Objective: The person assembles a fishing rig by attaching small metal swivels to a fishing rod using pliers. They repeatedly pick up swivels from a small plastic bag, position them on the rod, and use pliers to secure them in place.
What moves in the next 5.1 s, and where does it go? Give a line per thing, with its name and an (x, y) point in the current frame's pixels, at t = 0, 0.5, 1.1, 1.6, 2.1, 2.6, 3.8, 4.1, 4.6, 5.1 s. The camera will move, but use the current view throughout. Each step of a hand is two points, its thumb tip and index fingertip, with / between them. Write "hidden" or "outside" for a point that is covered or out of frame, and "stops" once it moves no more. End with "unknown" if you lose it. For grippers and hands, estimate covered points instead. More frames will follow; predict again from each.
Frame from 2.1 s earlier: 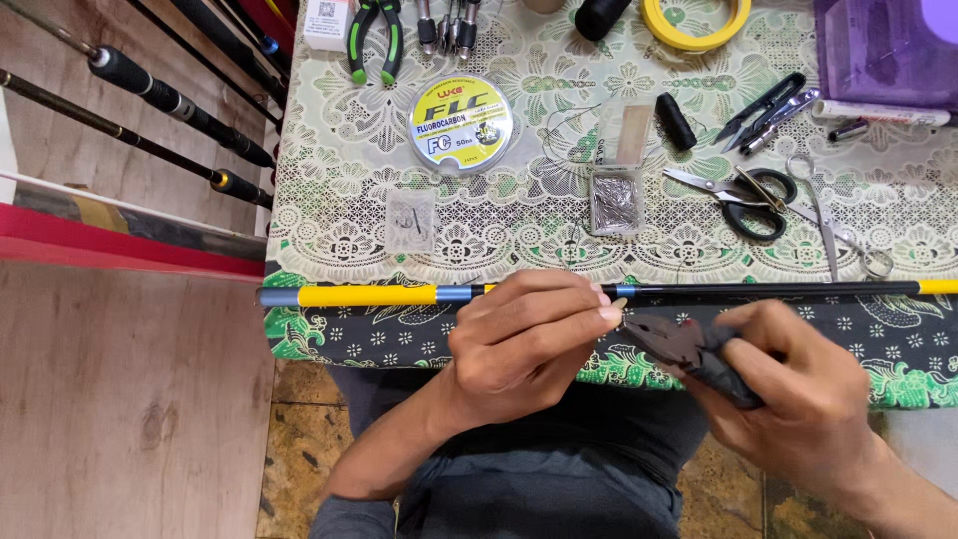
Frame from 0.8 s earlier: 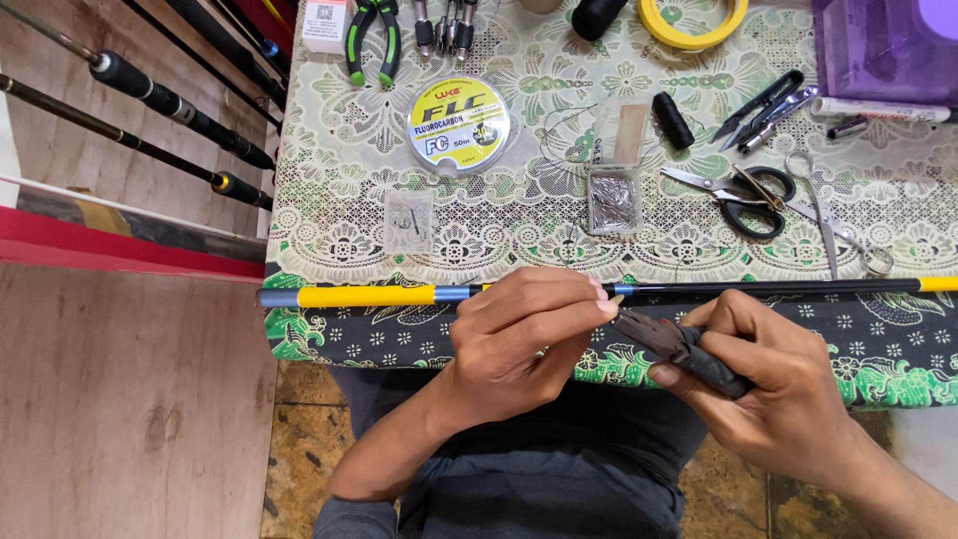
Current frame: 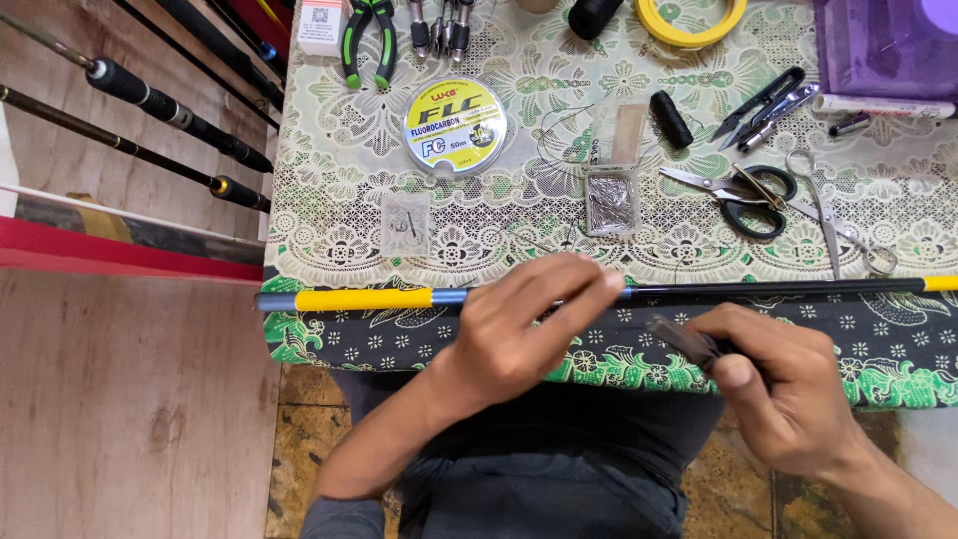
black-handled combination pliers: (707, 352) (741, 343) (699, 313) (643, 327) (641, 341) (637, 300) (691, 161) (666, 161) (663, 174) (648, 184)
small clear plastic bag of swivels: (404, 225) (404, 225) (412, 221) (493, 304) (509, 334) (538, 238) (391, 209) stops
left hand: (591, 296)/(618, 281) (577, 265)/(595, 241) (452, 225)/(400, 199) (524, 295)/(537, 273) (561, 289)/(568, 294) (558, 226)/(533, 205) (633, 83)/(629, 36) (621, 116)/(600, 61) (615, 140)/(606, 96) (590, 112)/(597, 100)
right hand: (726, 365)/(685, 350) (771, 361)/(711, 347) (714, 321)/(686, 317) (629, 342)/(630, 315) (628, 358)/(626, 323) (631, 311)/(641, 296) (655, 187)/(738, 231) (627, 177)/(690, 218) (628, 186)/(695, 228) (617, 206)/(675, 238)

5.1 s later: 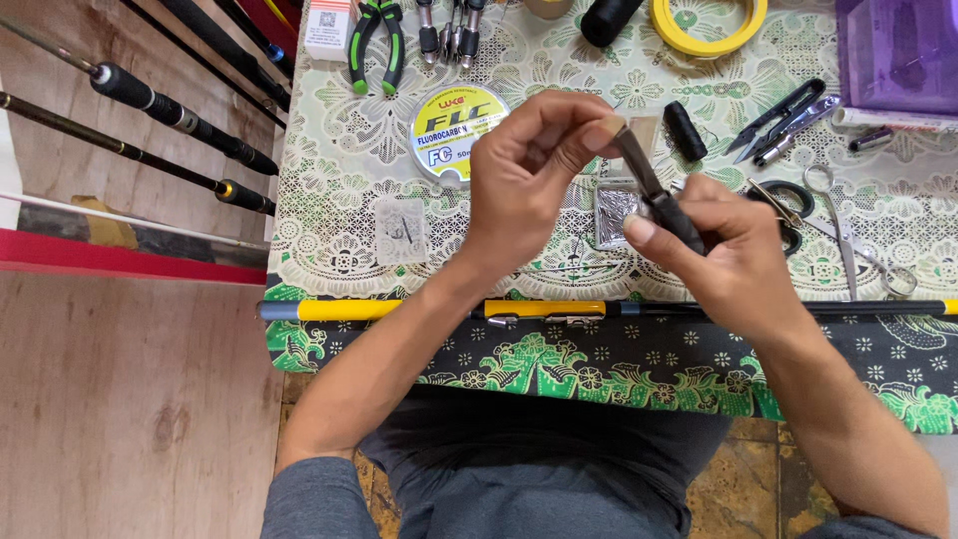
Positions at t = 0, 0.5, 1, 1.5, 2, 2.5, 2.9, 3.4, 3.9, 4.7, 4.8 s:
black-handled combination pliers: (662, 204) (691, 199) (699, 193) (686, 223) (682, 223) (753, 184) (755, 185) (760, 178) (813, 158) (876, 171) (874, 169)
left hand: (603, 134)/(611, 121) (617, 154)/(622, 147) (611, 149)/(618, 142) (595, 198)/(604, 176) (603, 187)/(610, 171) (522, 158)/(514, 182) (504, 173)/(507, 184) (496, 168)/(504, 186) (573, 150)/(514, 163) (563, 111)/(515, 150) (561, 105)/(512, 146)
right hand: (628, 225)/(688, 259) (646, 196)/(719, 253) (655, 184)/(726, 246) (637, 227)/(703, 258) (635, 231)/(702, 258) (697, 193)/(757, 225) (700, 189)/(765, 219) (705, 182)/(761, 206) (780, 170)/(860, 227) (863, 189)/(889, 192) (872, 178)/(894, 186)

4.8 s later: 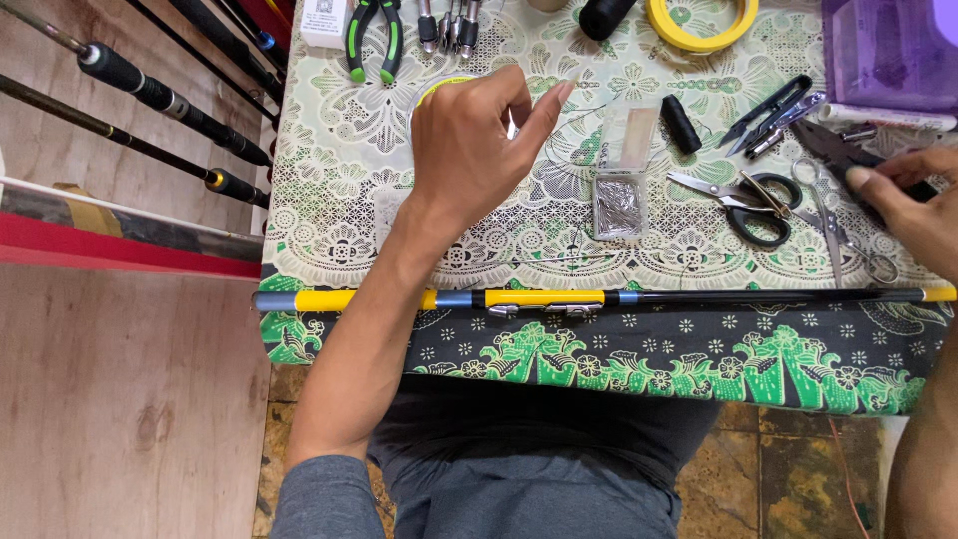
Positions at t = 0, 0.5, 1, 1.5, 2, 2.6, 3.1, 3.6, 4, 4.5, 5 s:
black-handled combination pliers: (856, 162) (876, 162) stops
left hand: (566, 89)/(516, 131) (515, 48)/(490, 105) (527, 51)/(502, 95) (560, 77)/(535, 111) (567, 88)/(541, 115) stops
right hand: (854, 171)/(873, 179) (819, 77)/(834, 92) (768, 103)/(781, 109) (814, 92)/outside (820, 86)/(894, 9) (819, 86)/(909, 5) (819, 88)/(913, 6) (908, 58)/outside outside outside outside

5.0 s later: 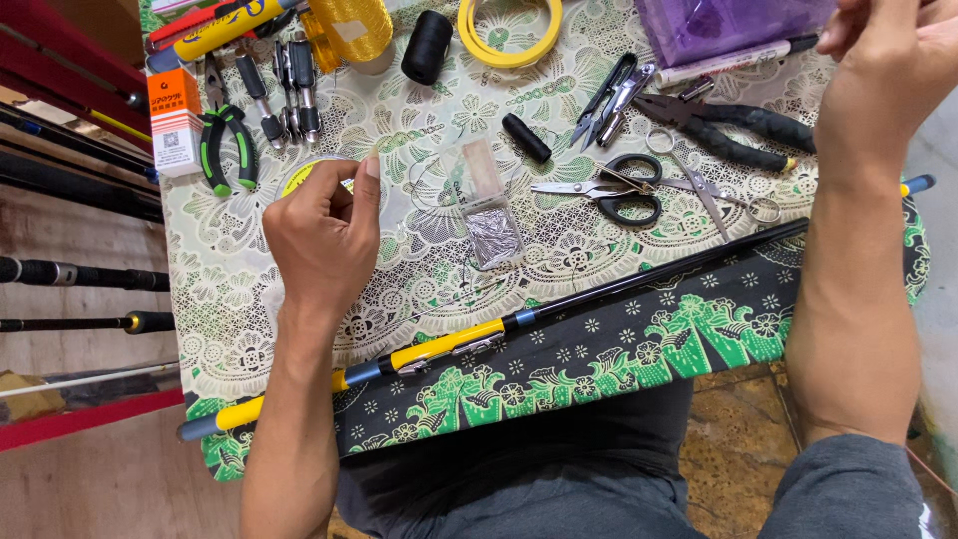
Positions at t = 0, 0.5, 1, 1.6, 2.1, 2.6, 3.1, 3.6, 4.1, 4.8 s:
left hand: (374, 160)/(369, 187) (374, 161)/(367, 188) (326, 157)/(330, 209) (291, 159)/(306, 200) (338, 169)/(333, 179) (340, 180)/(335, 177) (407, 196)/(397, 198) (456, 297)/(463, 290) (483, 295)/(480, 285) (480, 277)/(481, 272)
right hand: outside/(841, 15) outside/(866, 17) outside/(728, 32) (543, 122)/(545, 123) (572, 111)/(574, 112) (540, 165)/(536, 157) (487, 247)/(476, 218) (488, 235)/(472, 219) (494, 223)/(476, 207) (502, 186)/(497, 168)

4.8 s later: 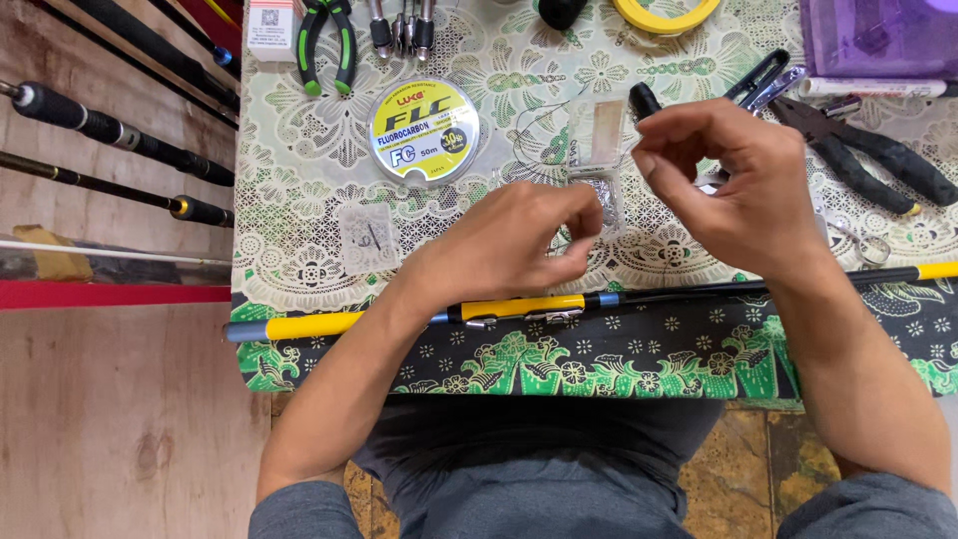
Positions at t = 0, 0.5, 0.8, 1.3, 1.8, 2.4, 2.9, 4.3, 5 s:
thin rig line with small metal swivel: (596, 225) (599, 154) (621, 158) (627, 153) (628, 155) (628, 151) (629, 147) (646, 170) (561, 88)
left hand: (583, 245)/(587, 240) (588, 175)/(589, 162) (602, 181)/(604, 172) (602, 177)/(616, 146) (601, 179)/(618, 149) (596, 181)/(616, 147) (599, 179)/(616, 147) (606, 196)/(637, 171) (553, 132)/(554, 89)
right hand: (640, 154)/(643, 133) (644, 160)/(658, 152) (639, 160)/(657, 154) (636, 165)/(653, 162) (636, 166)/(648, 164) (682, 162)/(686, 150) (669, 162)/(659, 141) (650, 175)/(636, 183) (791, 109)/(802, 98)

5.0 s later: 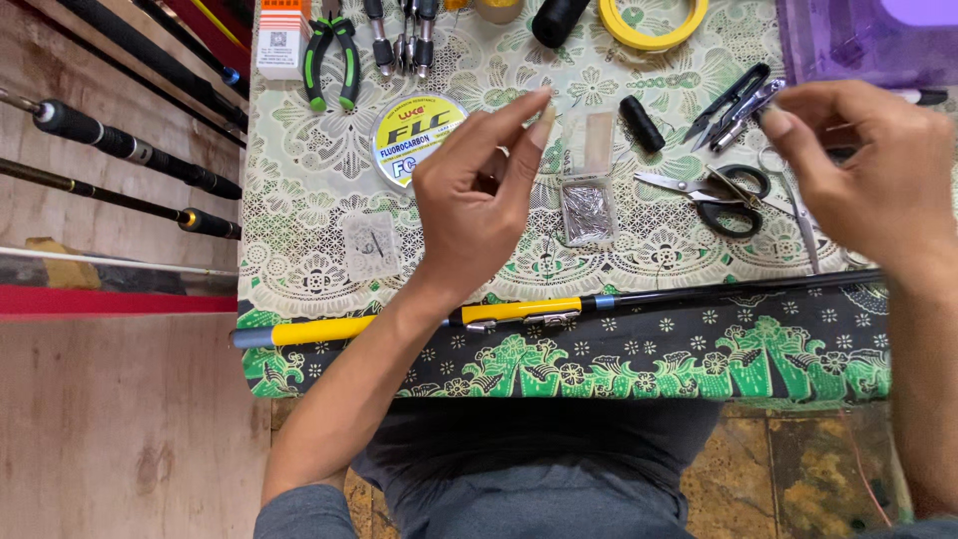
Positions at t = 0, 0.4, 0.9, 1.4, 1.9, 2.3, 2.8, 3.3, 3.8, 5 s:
black-handled combination pliers: (826, 148) (826, 151) (866, 143) (701, 321) (667, 336) (671, 336) (699, 334) (680, 359) (693, 341) (674, 354)
thin rig line with small metal swivel: (552, 96) (562, 106) (557, 251) (563, 311) (576, 321) (579, 323) (586, 318) (591, 333) (587, 326) (590, 326)
left hand: (547, 137)/(546, 98) (549, 146)/(551, 106) (551, 282)/(546, 258) (549, 329)/(544, 311) (556, 337)/(554, 325) (555, 334)/(559, 325) (568, 329)/(578, 321) (571, 342)/(579, 343) (569, 327)/(573, 332) (566, 328)/(580, 332)
right hand: (772, 115)/(783, 105) (805, 180)/(844, 132) (853, 158)/(884, 142) (667, 354)/(743, 352) (641, 367)/(713, 369) (647, 366)/(721, 368) (705, 344)/(769, 374) (656, 394)/(712, 404) (670, 356)/(729, 365) (644, 384)/(696, 391)

